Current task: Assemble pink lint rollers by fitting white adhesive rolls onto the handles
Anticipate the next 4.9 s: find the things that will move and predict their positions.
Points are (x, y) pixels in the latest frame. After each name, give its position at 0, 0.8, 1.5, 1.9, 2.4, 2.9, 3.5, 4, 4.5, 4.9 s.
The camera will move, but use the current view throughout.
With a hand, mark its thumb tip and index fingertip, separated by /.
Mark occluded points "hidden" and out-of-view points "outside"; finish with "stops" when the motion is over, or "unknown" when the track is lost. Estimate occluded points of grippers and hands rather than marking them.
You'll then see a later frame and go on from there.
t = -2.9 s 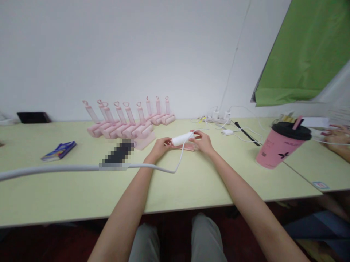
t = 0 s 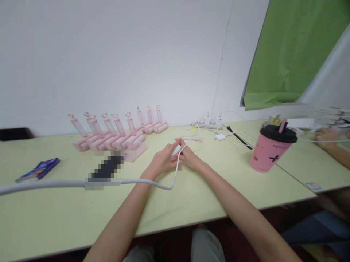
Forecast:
pink lint roller frame: (176, 159) (174, 160) (179, 165) (181, 166) (184, 166) (185, 165) (185, 154) (186, 154) (183, 152) (180, 153)
left hand: (180, 164)/(179, 141) (180, 160)/(173, 144) (183, 162)/(178, 151) (185, 162)/(180, 151) (188, 161)/(181, 152) (188, 160)/(178, 146) (188, 157)/(174, 137) (187, 154)/(175, 137) (187, 154)/(176, 140) (183, 151)/(177, 145)

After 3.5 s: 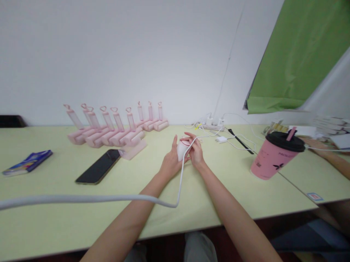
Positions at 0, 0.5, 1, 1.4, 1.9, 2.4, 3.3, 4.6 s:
white adhesive roll: (182, 151) (183, 151) (180, 148) (176, 148) (160, 147) (162, 148) (166, 151) (166, 150)
pink lint roller frame: (186, 155) (187, 155) (185, 153) (181, 154) (168, 150) (168, 149) (172, 153) (173, 153)
pink heart-tipped handle: (194, 140) (194, 140) (194, 140) (194, 140) (191, 139) (179, 149) (184, 153) (185, 154)
left hand: (189, 158)/(176, 136) (189, 155)/(177, 137) (188, 155)/(177, 140) (185, 152)/(177, 145) (166, 143)/(164, 144) (166, 143)/(167, 144) (173, 147)/(170, 147) (174, 147)/(170, 145)
right hand: (190, 139)/(185, 133) (190, 140)/(186, 135) (188, 141)/(182, 140) (188, 141)/(183, 138) (187, 143)/(188, 139) (179, 152)/(181, 148) (181, 155)/(183, 152) (180, 154)/(182, 155)

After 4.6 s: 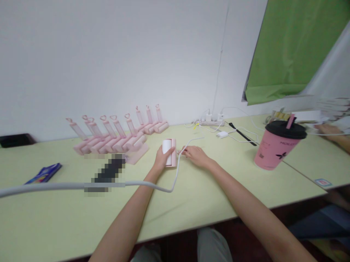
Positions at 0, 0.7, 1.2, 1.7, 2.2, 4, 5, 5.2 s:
white adhesive roll: (167, 151) (168, 152) (171, 152) (170, 154) (170, 154) (172, 146) (170, 150) (168, 153)
translucent pink roller cover: (137, 154) (137, 154) (137, 154) (137, 154) (145, 149) hidden (169, 151) (167, 154)
left hand: (175, 148)/(171, 146) (177, 148)/(172, 146) (179, 149)/(175, 147) (166, 143)/(171, 147) (147, 149)/(145, 149) unknown

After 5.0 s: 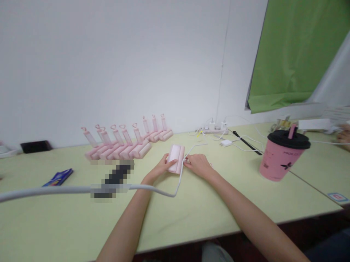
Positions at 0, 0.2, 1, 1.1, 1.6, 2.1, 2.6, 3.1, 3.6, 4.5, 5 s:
pink lint roller frame: (181, 159) (179, 161) (146, 150) (153, 150) (173, 156) (177, 159) (178, 162) (175, 158) (163, 152) (147, 149) (144, 151)
pink heart-tipped handle: (188, 162) (187, 163) (151, 133) (162, 134) (186, 142) (184, 144) (179, 142) (173, 141) (162, 139) (145, 135) (143, 136)
translucent pink roller cover: (173, 159) (171, 161) (144, 157) (151, 157) (169, 161) (171, 160) (175, 166) (177, 162) (165, 154) (151, 152) (148, 154)
left hand: (178, 160)/(175, 155) (178, 164)/(176, 157) (144, 151)/(146, 149) (151, 152)/(153, 149) (168, 153)/(176, 156) (173, 156)/(172, 151) (171, 155)/(173, 156) (180, 165)/(174, 151) (164, 158)/(160, 151) (150, 154)/(142, 147) (156, 155)/(158, 155)
right hand: (184, 163)/(188, 161) (183, 164)/(186, 162) (177, 169)/(174, 157) (175, 169)/(175, 154) (175, 166)/(177, 149) (176, 166)/(178, 151) (176, 168)/(178, 153) (178, 172)/(180, 152) (180, 172)/(179, 158) (179, 172)/(178, 164) (163, 158)/(160, 150)

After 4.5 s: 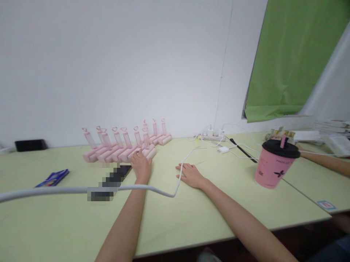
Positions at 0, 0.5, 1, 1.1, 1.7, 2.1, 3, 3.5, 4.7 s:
pink lint roller frame: (165, 139) (165, 139) (164, 141) (164, 141) (168, 142) (168, 148) (179, 177) (179, 166) (182, 164)
translucent pink roller cover: hidden hidden hidden hidden hidden (161, 150) (171, 179) (170, 167) hidden
white adhesive roll: hidden hidden hidden hidden hidden hidden (173, 177) (172, 165) (176, 162)
pink heart-tipped handle: (164, 127) (164, 127) (162, 130) (162, 129) (180, 145) (182, 151) (188, 173) (188, 165) (191, 164)
left hand: (150, 157)/(142, 150) (156, 159)/(158, 158) (155, 161)/(157, 160) (156, 161)/(157, 160) (154, 161)/(156, 159) (151, 159)/(152, 157) (174, 169)/(175, 167) (173, 160)/(175, 161) unknown
right hand: (178, 176)/(177, 168) (163, 161)/(159, 154) (156, 149)/(155, 142) (158, 148)/(155, 142) (163, 146)/(162, 141) (163, 156)/(162, 148) (182, 165)/(187, 170) (188, 160)/(190, 165) (189, 159)/(194, 162)

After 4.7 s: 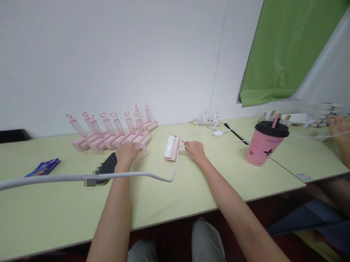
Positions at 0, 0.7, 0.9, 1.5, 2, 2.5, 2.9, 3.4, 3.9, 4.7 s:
pink lint roller frame: (176, 148) (163, 149) (165, 151) (154, 141) (168, 146) hidden hidden hidden hidden hidden
white adhesive roll: (170, 147) (156, 147) (159, 148) (145, 139) (159, 147) (154, 144) stops
pink heart-tipped handle: (184, 148) (174, 149) (176, 150) (180, 146) (182, 146) (176, 147) (178, 151) (175, 152) (176, 155) (172, 146)
right hand: (183, 143)/(187, 147) (176, 149)/(179, 148) (176, 153)/(183, 152) (179, 148)/(186, 149) (191, 147)/(186, 144) (178, 148)/(173, 144) (180, 149)/(184, 150) (180, 150)/(180, 153) (178, 156)/(182, 157) (173, 153)/(175, 158)

